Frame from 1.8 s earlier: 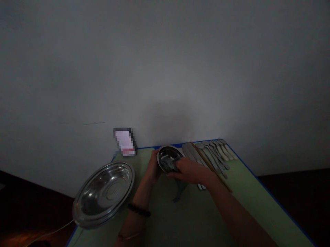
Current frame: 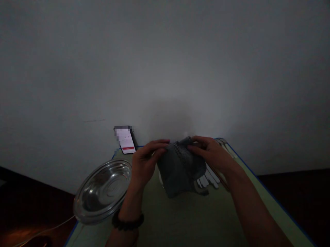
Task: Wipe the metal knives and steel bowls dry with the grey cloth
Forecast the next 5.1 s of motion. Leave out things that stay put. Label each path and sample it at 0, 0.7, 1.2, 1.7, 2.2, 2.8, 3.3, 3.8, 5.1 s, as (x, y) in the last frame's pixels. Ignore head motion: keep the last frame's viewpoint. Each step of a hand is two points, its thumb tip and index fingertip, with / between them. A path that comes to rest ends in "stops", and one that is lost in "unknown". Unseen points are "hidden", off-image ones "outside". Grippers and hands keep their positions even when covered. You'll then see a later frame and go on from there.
small steel bowl: (174, 177) (174, 177) (174, 177) (174, 177) (174, 177) (174, 177) (176, 175) (177, 150) hidden
grey cloth: (180, 166) (178, 168) (177, 174) (183, 168) (180, 161) (181, 151) (177, 168) (175, 149) (177, 142)
left hand: (164, 149)/(166, 147) (173, 162)/(174, 159) (176, 155)/(172, 151) (174, 160)/(168, 159) (174, 155)/(167, 147) (173, 158)/(167, 153) (167, 168)/(163, 170) (167, 146)/(174, 144) unknown
right hand: (186, 148)/(183, 146) (182, 154)/(183, 149) (179, 158)/(182, 159) (187, 145)/(184, 146) (185, 147)/(182, 146) (190, 142)/(191, 138) (175, 185)/(175, 178) (172, 147)/(169, 142) (173, 158)/(170, 148)

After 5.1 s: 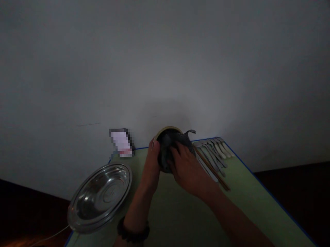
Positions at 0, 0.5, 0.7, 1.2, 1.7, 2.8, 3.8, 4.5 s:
small steel bowl: hidden (183, 150) (169, 147) (175, 152) (168, 150) (155, 143) (179, 166) (175, 174)
grey cloth: (174, 145) (169, 153) (166, 156) (180, 143) (170, 158) (164, 152) (185, 141) (177, 150)
right hand: (170, 161)/(167, 150) (167, 157)/(163, 149) (156, 179)/(152, 166) (170, 161)/(166, 145) (176, 178)/(159, 163) (176, 148)/(168, 152) (181, 142)/(185, 138) (176, 152)/(178, 148)

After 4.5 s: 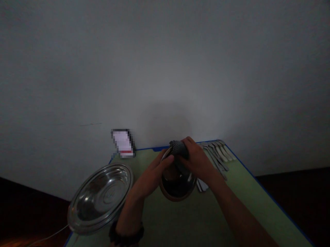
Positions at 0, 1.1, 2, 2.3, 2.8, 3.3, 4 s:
small steel bowl: (177, 175) (172, 150) (168, 149) (175, 164) (175, 169) (165, 169) (164, 159)
grey cloth: (179, 152) (180, 147) (175, 149) (184, 143) (182, 145) (177, 152) (178, 151)
left hand: (172, 157)/(176, 147) (162, 147)/(161, 134) (160, 149)/(153, 132) (161, 153)/(169, 144) (172, 159)/(176, 150) (162, 157)/(167, 148) (155, 153)/(160, 139)
right hand: (178, 153)/(179, 149) (181, 142)/(182, 140) (178, 146)/(179, 143) (183, 146)/(186, 145) (177, 147)/(182, 145) (175, 152)/(175, 150) (175, 149)/(174, 147)

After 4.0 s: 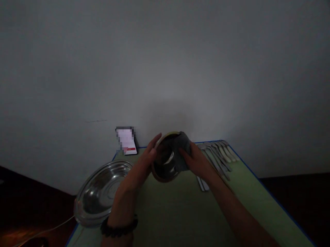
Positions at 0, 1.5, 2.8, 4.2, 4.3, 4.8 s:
small steel bowl: (168, 157) (174, 155) (185, 161) (167, 148) (169, 150) (174, 173)
grey cloth: (181, 150) (177, 144) (186, 146) (192, 153) (193, 155) (186, 163)
left hand: (160, 151)/(164, 137) (166, 163)/(167, 138) (180, 156)/(181, 140) (147, 138)/(152, 143) (149, 140)/(151, 152) (168, 152)/(167, 166)
right hand: (179, 148)/(178, 145) (179, 146)/(181, 132) (186, 150)/(178, 142) (190, 146)/(185, 150) (189, 146)/(184, 151) (183, 154)/(181, 160)

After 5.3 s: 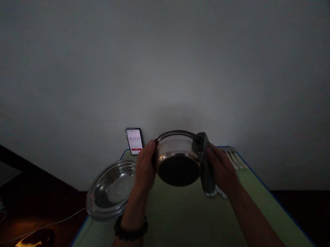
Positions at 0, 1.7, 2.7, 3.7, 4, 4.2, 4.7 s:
small steel bowl: (177, 158) (183, 165) (189, 182) (188, 174) (192, 184) (187, 163) (190, 183)
grey cloth: (205, 161) (209, 159) (193, 168) (213, 164) (199, 170) (212, 156) (204, 165)
left hand: (155, 141)/(160, 157) (160, 143)/(166, 158) (186, 161)/(184, 177) (165, 149)/(165, 167) (186, 159)/(183, 173) (166, 144)/(167, 160) (178, 154)/(174, 172)
right hand: (205, 147)/(194, 149) (208, 147)/(195, 151) (190, 162)/(192, 170) (212, 152)/(206, 164) (196, 159)/(194, 171) (214, 144)/(200, 148) (199, 152)/(192, 160)

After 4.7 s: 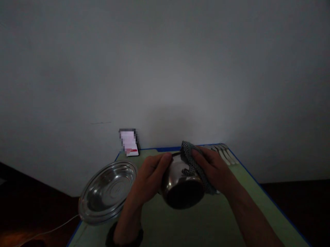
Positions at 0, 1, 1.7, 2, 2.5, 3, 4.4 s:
small steel bowl: (181, 181) (176, 173) (180, 175) (170, 155) (175, 160) (171, 139) (178, 157)
grey cloth: (195, 163) (192, 156) (185, 147) (209, 138) (176, 151) (191, 145) (185, 151)
left hand: (170, 154)/(167, 171) (161, 151)/(166, 158) (177, 155)/(180, 164) (160, 145)/(166, 147) (170, 155)/(172, 154) (156, 142)/(166, 135) (169, 147)/(172, 162)
right hand: (190, 151)/(184, 159) (194, 145)/(186, 151) (195, 145)/(189, 144) (211, 151)/(214, 127) (176, 162)/(177, 140) (186, 161)/(196, 141) (191, 151)/(188, 140)

